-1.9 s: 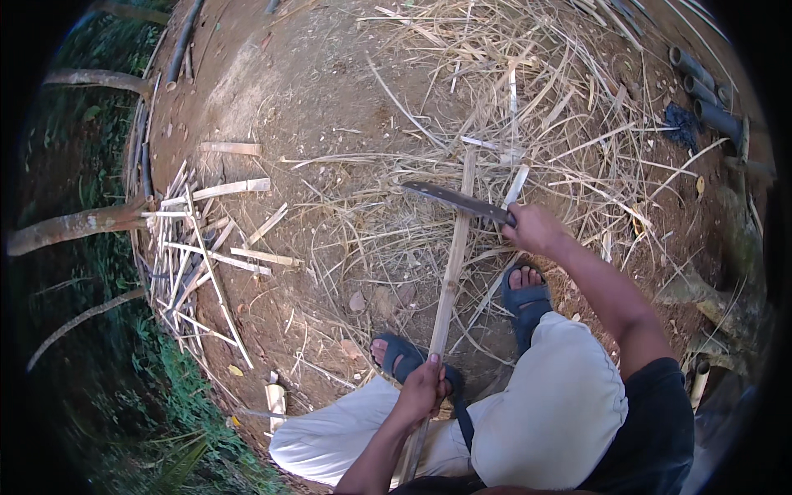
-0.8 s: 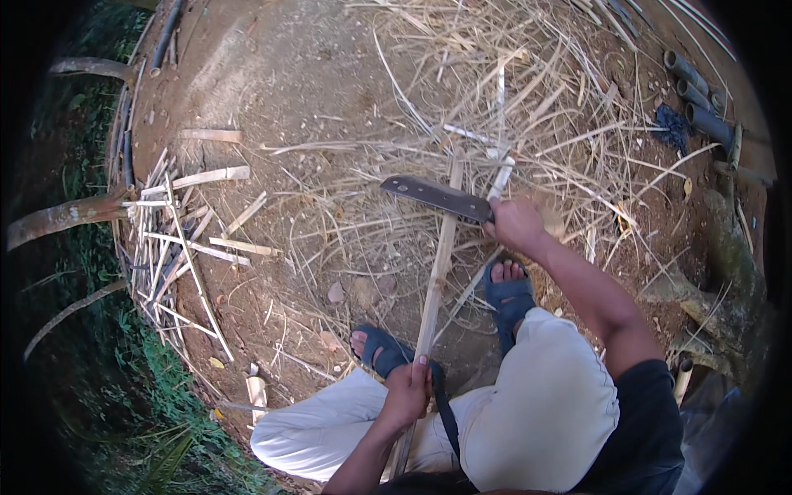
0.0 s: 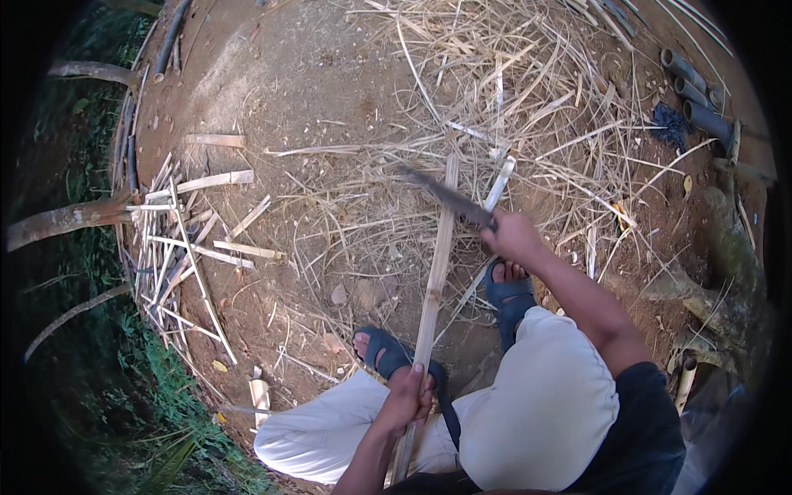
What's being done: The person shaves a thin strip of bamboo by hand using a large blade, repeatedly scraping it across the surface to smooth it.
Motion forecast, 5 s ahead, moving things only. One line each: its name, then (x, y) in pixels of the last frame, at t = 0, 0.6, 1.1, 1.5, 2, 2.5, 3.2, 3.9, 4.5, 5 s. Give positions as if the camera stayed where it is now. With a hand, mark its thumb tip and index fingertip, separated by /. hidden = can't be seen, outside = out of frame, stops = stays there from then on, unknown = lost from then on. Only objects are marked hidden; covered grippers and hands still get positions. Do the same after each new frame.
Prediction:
machete with holes in the blade: (460, 204) (477, 175) (464, 201) (465, 186) (474, 180) (480, 193) (480, 193) (476, 191) (477, 188) (424, 210)
thin bamboo strip with dark back: (432, 301) (438, 297) (437, 300) (432, 300) (405, 333) (314, 224) (308, 132) (387, 195) (413, 211) (415, 233)
left hand: (416, 364)/(429, 388) (421, 363)/(432, 388) (420, 362)/(430, 387) (420, 366)/(428, 388) (387, 404)/(400, 428) (303, 201)/(327, 227) (292, 132)/(326, 135) (395, 254)/(406, 259) (429, 278)/(427, 284) (416, 298)/(431, 305)
right hand: (486, 232)/(498, 224) (494, 210)/(507, 203) (492, 211)/(503, 204) (489, 211)/(503, 208) (495, 209)/(508, 204) (411, 299)/(406, 307) (433, 255)/(427, 280) (482, 230)/(491, 211) (504, 236)/(499, 206) (489, 244)/(455, 222)

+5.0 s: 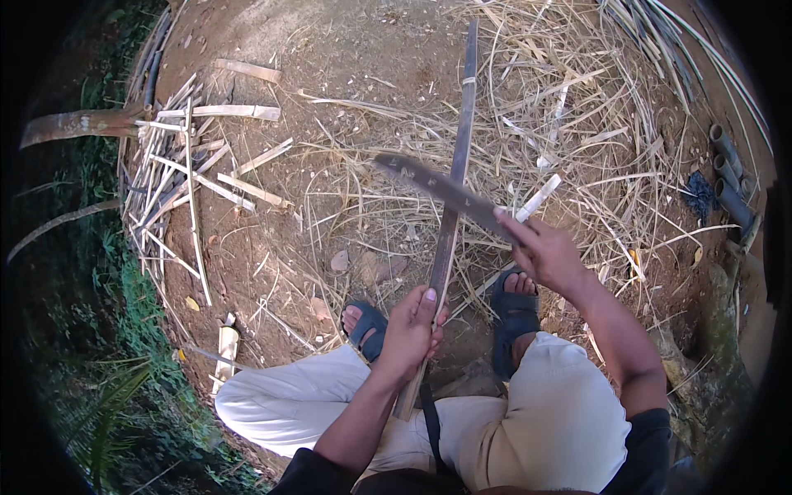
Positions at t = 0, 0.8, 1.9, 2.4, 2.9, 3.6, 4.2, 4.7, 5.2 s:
machete with holes in the blade: (464, 202) (447, 240) (457, 245) (439, 262) (433, 270) (417, 315) (404, 307) (424, 281) (409, 321)
thin bamboo strip with dark back: (449, 223) (426, 267) (452, 219) (457, 231) (442, 226) (426, 231) (419, 227) (419, 210) (415, 225)
left hand: (434, 291)/(446, 301) (398, 345)/(411, 361) (428, 260)/(443, 281) (418, 322)/(459, 343) (431, 353)/(430, 360) (417, 322)/(411, 317) (418, 325)/(416, 317) (418, 316)/(424, 319) (418, 320)/(414, 321)
right hand: (516, 254)/(494, 224) (516, 248)/(484, 232) (504, 290)/(492, 257) (498, 299)/(476, 266) (494, 297)/(473, 273) (495, 308)/(457, 299) (490, 304)/(450, 291) (506, 273)/(465, 263) (495, 295)/(446, 293)

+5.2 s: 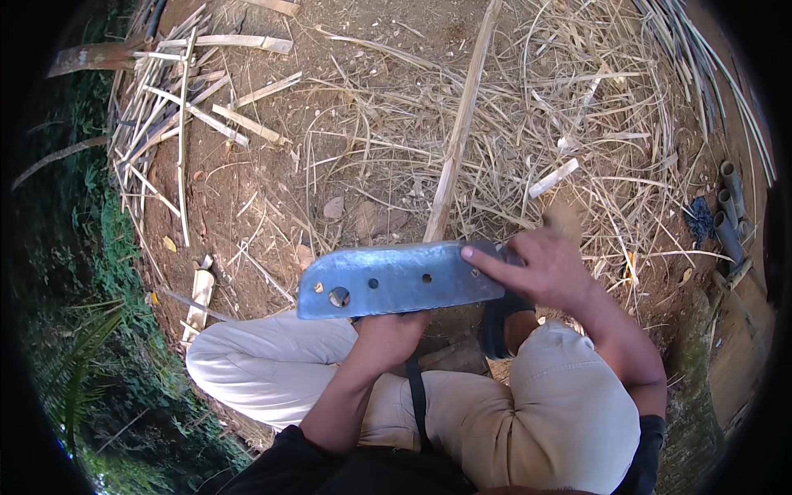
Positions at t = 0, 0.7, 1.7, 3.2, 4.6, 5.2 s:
machete with holes in the blade: (423, 278) (455, 176) (539, 86) (572, 151) (490, 200) hidden
thin bamboo strip with dark back: (448, 173) (441, 199) (433, 228) (450, 15) (266, 339) (266, 339)
left hand: (435, 279)/(427, 279) (423, 315)/(420, 328) (365, 421)/(360, 424) (374, 334)/(369, 332) outside (418, 285)/(421, 213)
right hand: (513, 266)/(470, 254) (538, 191)/(506, 166) (566, 127)/(556, 99) (567, 203)/(576, 192) (522, 190)/(525, 167) (485, 236)/(506, 201)

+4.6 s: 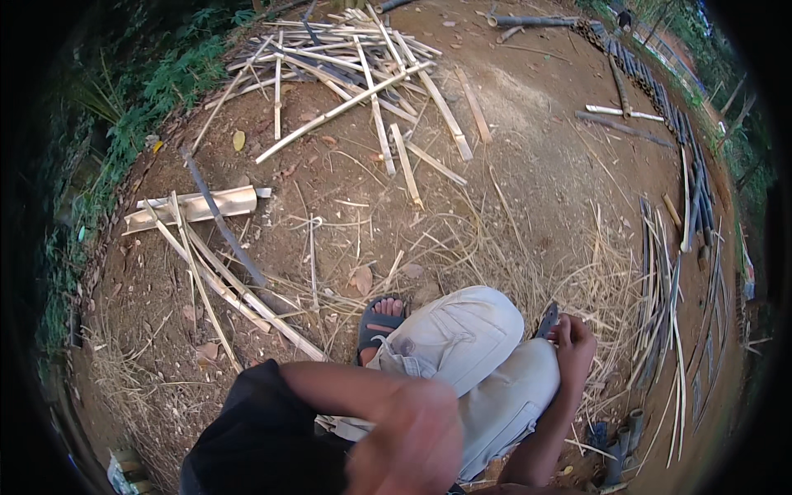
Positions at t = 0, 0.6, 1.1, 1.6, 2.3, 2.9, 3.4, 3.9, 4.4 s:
long pale bamboo strip with a node: (346, 106) (346, 106) (346, 106) (346, 106) (346, 106) (346, 106) (355, 153) (386, 158) (400, 196)
narrow pale bamboo slat: (376, 106) (376, 106) (376, 106) (376, 106) (378, 101) (400, 143) stops
left hand: (485, 445)/(507, 384) (543, 325)/(545, 306) (529, 273)/(535, 256) (528, 197)/(522, 190) (517, 155)/(504, 159) (511, 144)/(500, 147) (514, 136)/(504, 139) (520, 137)/(509, 138) (568, 174)/(555, 178)
right hand: (565, 323)/(566, 318) (536, 336)/(549, 328) (509, 275)/(518, 266) (433, 180)/(439, 176) (383, 164)/(400, 160) (373, 145)/(378, 134) (376, 156)/(376, 144) (411, 157)/(407, 146) (477, 242)/(484, 236)

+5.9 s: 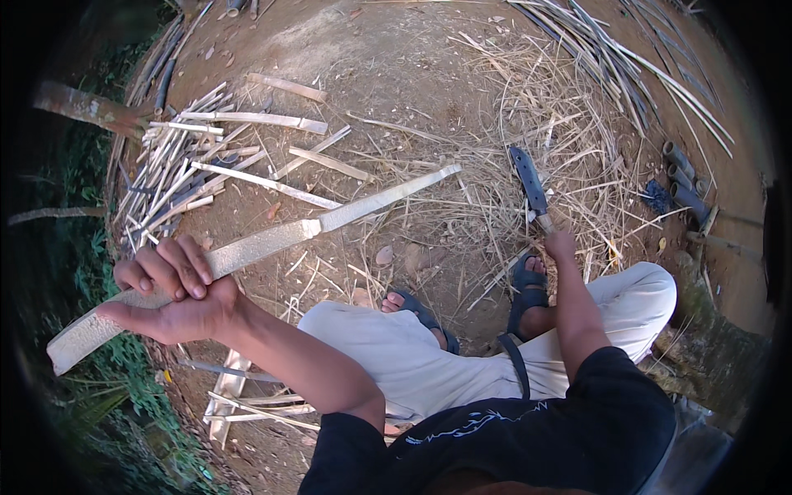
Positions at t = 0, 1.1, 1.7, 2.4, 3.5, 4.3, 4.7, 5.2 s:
machete with holes in the blade: (535, 192) (469, 225) (476, 197) (474, 194) (482, 197) (473, 204) (493, 212) (391, 230)
long pale bamboo strip with a node: (278, 238) (297, 176) (342, 184) (325, 183) (316, 188) (310, 191) (293, 196) (309, 232)
left hand: (101, 318)/(142, 287) (46, 135)/(115, 135) (79, 178)/(137, 173) (85, 133)/(138, 140) (106, 139)/(153, 152) (116, 152)/(150, 167) (66, 203)/(129, 193) (91, 423)/(163, 288)
right hand: (545, 241)/(559, 228) (481, 266)/(486, 258) (484, 232)/(492, 229) (492, 231)/(500, 226) (496, 233)/(504, 236) (487, 231)/(495, 229) (496, 237)/(502, 246) (434, 288)/(443, 269)

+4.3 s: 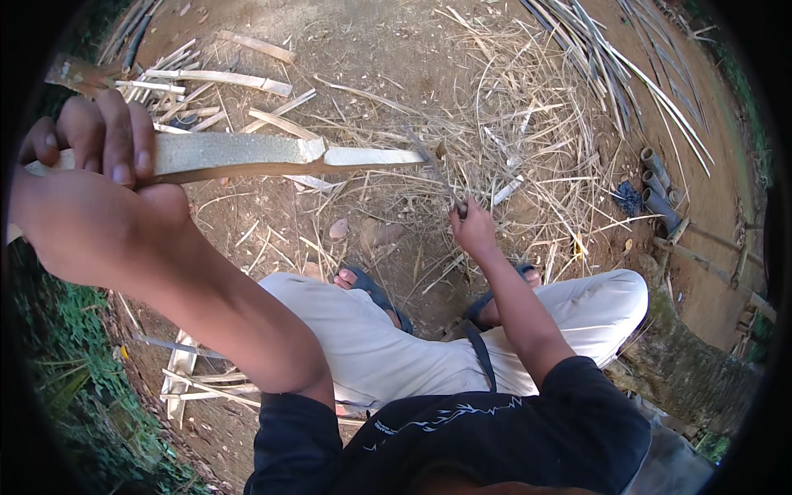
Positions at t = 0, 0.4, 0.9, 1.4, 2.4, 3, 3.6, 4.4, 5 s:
machete with holes in the blade: (442, 181) (462, 191) (349, 203) (347, 193) (416, 210) (358, 232) (452, 210) (457, 187) (412, 177)
long pale bamboo strip with a node: (260, 153) (237, 162) (319, 202) (310, 221) (471, 323) (418, 289) (431, 276) (413, 263) (338, 254)
right hand: (454, 210)/(463, 209) (462, 217)/(468, 227) (393, 273)/(404, 252) (399, 281)/(410, 261) (444, 273)/(452, 267) (432, 297)/(441, 279) (455, 252)/(463, 244) (465, 220)/(471, 216) (455, 212)/(458, 209)

